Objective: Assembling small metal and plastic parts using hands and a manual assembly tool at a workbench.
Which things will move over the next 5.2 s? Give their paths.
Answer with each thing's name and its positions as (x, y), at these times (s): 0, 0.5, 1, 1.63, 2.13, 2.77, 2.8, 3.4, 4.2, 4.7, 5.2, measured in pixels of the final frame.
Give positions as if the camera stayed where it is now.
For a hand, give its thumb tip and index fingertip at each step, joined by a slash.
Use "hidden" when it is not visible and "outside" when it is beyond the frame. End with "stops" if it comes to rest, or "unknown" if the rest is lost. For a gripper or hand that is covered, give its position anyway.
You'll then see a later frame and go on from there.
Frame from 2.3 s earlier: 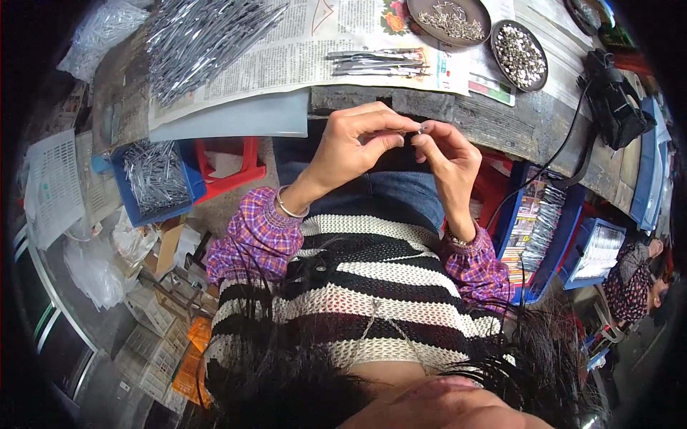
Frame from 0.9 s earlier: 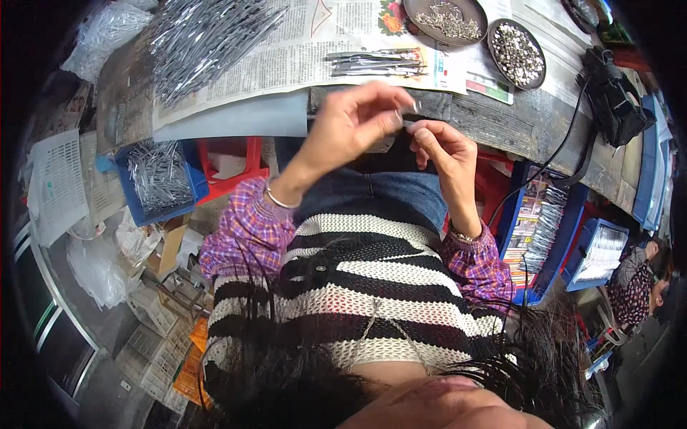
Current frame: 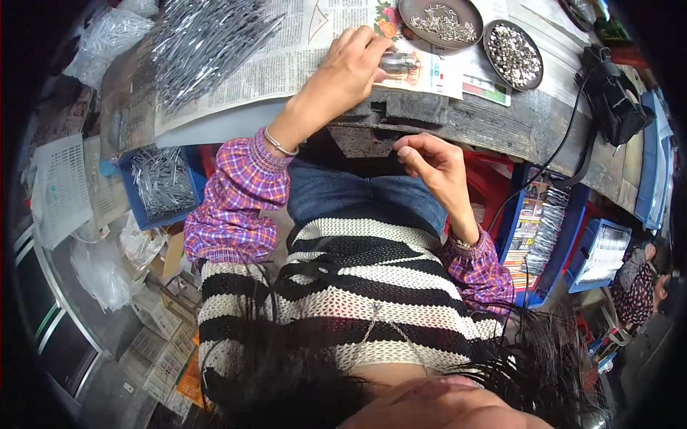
bunch of assembled metal tweezers: (395, 65) (400, 63) (403, 62) (404, 66) (402, 57) (405, 36) (410, 34) (392, 27) (382, 33) (587, 183) (521, 293)
left hand: (380, 71)/(391, 44) (371, 65)/(390, 45) (367, 69)/(393, 43) (384, 64)/(390, 53) (375, 69)/(384, 53) (397, 54)/(403, 27) (406, 49)/(408, 22) (409, 34)/(407, 12) (366, 2)/outside (300, 27)/(303, 12) (291, 67)/(291, 44)
right hand: (403, 152)/(398, 148) (423, 131)/(422, 121) (433, 61)/(421, 36) (424, 59)/(411, 50) (444, 67)/(437, 46) (440, 82)/(439, 55) (434, 80)/(436, 50) (387, 68)/(404, 21) (360, 58)/(366, 22) (577, 209)/(582, 166) (522, 286)/(525, 283)

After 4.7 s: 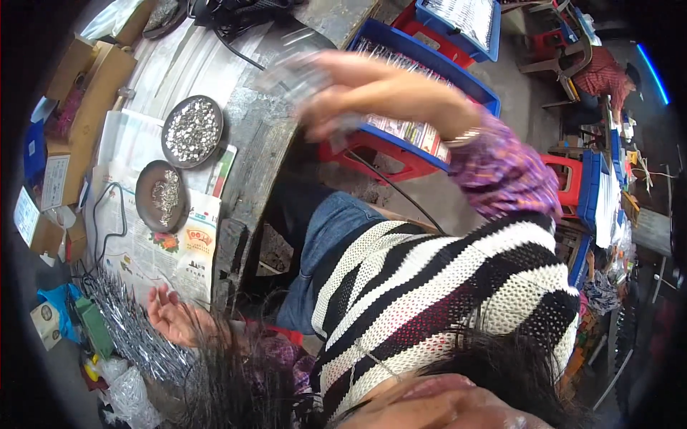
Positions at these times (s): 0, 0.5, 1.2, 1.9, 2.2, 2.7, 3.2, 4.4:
bunch of assembled metal tweezers: (295, 80) (481, 118) (470, 114) (464, 111) stops
left hand: (161, 310)/(151, 303) (191, 312)/(176, 304) (190, 309)/(175, 306) (193, 307)/(181, 305) (194, 305)/(181, 305) (193, 303)/(183, 303) (192, 304)/(182, 303) (196, 299)/(186, 299)
right hand: (316, 111)/(279, 83) (474, 115)/(471, 111) (474, 113)/(475, 109) (462, 122)/(468, 107) (457, 126)/(468, 105) (461, 113)/(464, 106) (462, 106)/(468, 104) (459, 117)/(466, 110)

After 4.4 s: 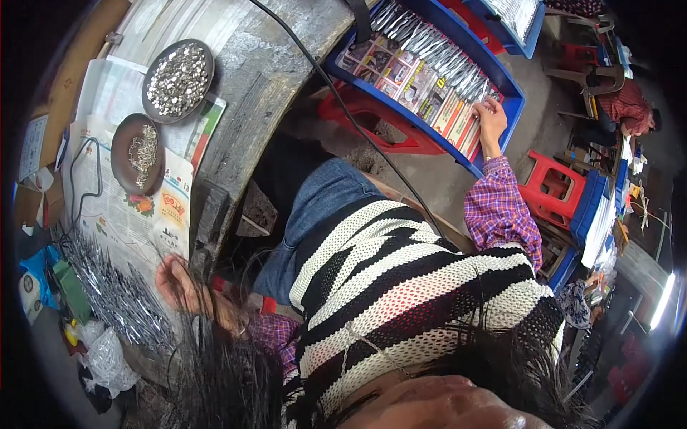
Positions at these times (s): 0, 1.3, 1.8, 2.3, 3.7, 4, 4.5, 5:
left hand: (172, 263)/(162, 263) (172, 263)/(162, 264) (144, 321)/(167, 307) (152, 340)/(182, 322) (136, 328)/(131, 296) (135, 318)/(121, 285) (172, 425)/(145, 419) (175, 315)/(169, 302)
right hand: (478, 104)/(486, 99) (478, 112)/(492, 100) (474, 108)/(492, 96) (481, 105)/(495, 97) (436, 80)/(424, 65) (326, 161)/(305, 155) (294, 225)/(278, 228) (287, 245)/(265, 245)

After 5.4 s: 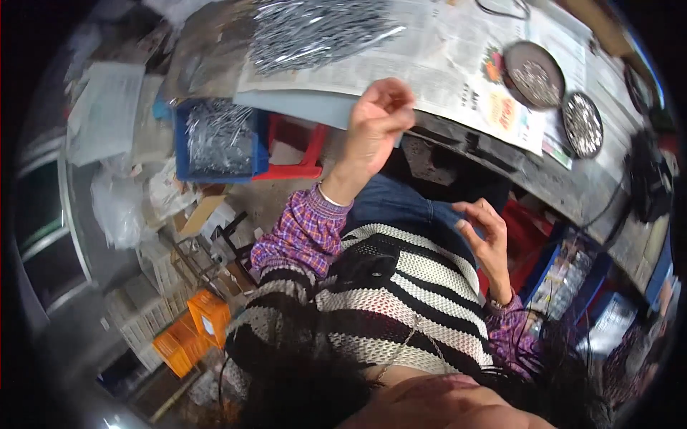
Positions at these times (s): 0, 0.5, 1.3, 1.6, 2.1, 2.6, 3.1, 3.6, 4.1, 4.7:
slim metal tweezer piece: hidden hidden hidden (264, 63) (497, 178) (504, 186) (509, 191) (518, 183) (507, 186) (505, 192)
left hand: (408, 112)/(402, 87) (276, 71)/(272, 62) (285, 64)/(286, 58) (276, 57)/(275, 52) (496, 163)/(505, 161) (528, 86)/(536, 80) (536, 81)/(540, 78) (509, 171)/(515, 168) (503, 179)/(510, 163) (508, 178)/(514, 163)
right hand: (460, 224)/(457, 208) (462, 218)/(460, 219) (453, 218)/(447, 210) (457, 214)/(451, 202) (503, 198)/(477, 190) (506, 202)/(493, 186) (510, 202)/(502, 184) (514, 201)/(513, 181) (504, 203)/(505, 185) (501, 207)/(499, 185)

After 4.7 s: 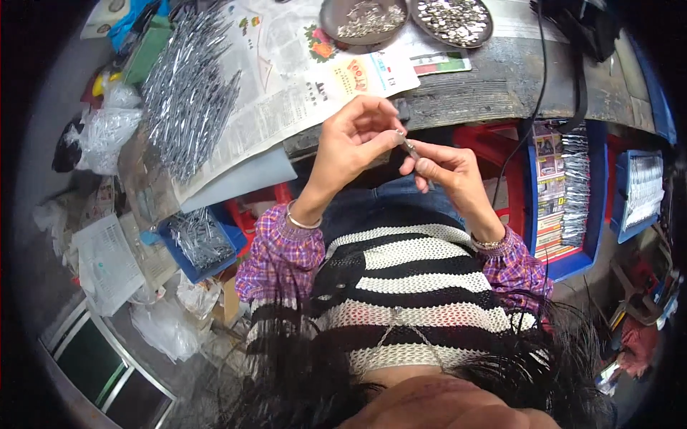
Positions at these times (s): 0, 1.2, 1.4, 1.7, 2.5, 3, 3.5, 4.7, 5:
slim metal tweezer piece: (409, 148) (380, 134) (388, 126) (384, 119) (416, 130) (407, 131) (396, 138) stops
left hand: (398, 134)/(395, 115) (379, 138)/(377, 130) (379, 139)/(378, 127) (383, 136)/(383, 117) (401, 144)/(406, 126) (391, 145)/(396, 128) (385, 150)/(391, 132) (388, 152)/(395, 135) (385, 147)/(391, 131)
right hand: (418, 163)/(404, 143) (466, 50)/(466, 43) (467, 45)/(468, 38) (446, 90)/(441, 83) (425, 130)/(424, 126) (417, 130)/(415, 125) (405, 138)/(403, 135) stops

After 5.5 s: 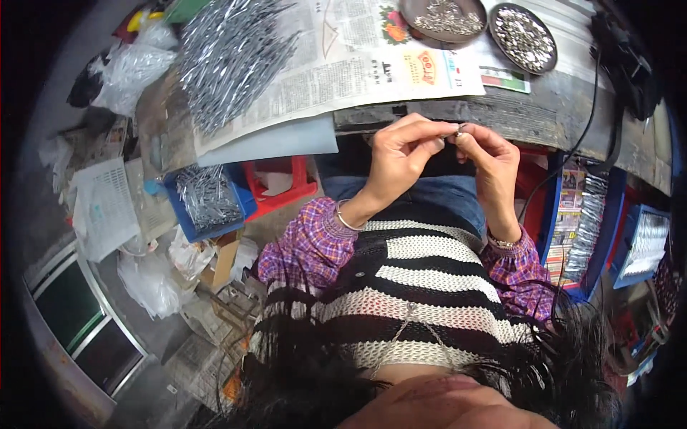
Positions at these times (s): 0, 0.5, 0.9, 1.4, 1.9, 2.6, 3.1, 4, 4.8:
slim metal tweezer piece: (454, 133) (457, 131) (453, 133) (448, 134) (446, 135) (443, 138) (359, 134) (302, 116) (393, 75)
left hand: (438, 144)/(450, 129) (437, 140)/(449, 128) (437, 144)/(448, 130) (434, 144)/(444, 129) (436, 144)/(443, 132) (436, 146)/(443, 133) (348, 137)/(353, 135) (295, 118)/(297, 121) (294, 61)/(293, 52)
right hand: (461, 136)/(456, 129) (465, 134)/(456, 128) (465, 133)/(452, 132) (451, 139)/(445, 137) (458, 130)/(458, 121) (454, 139)/(455, 137) (465, 138)/(461, 148) (460, 132)/(455, 141) (462, 132)/(455, 139)

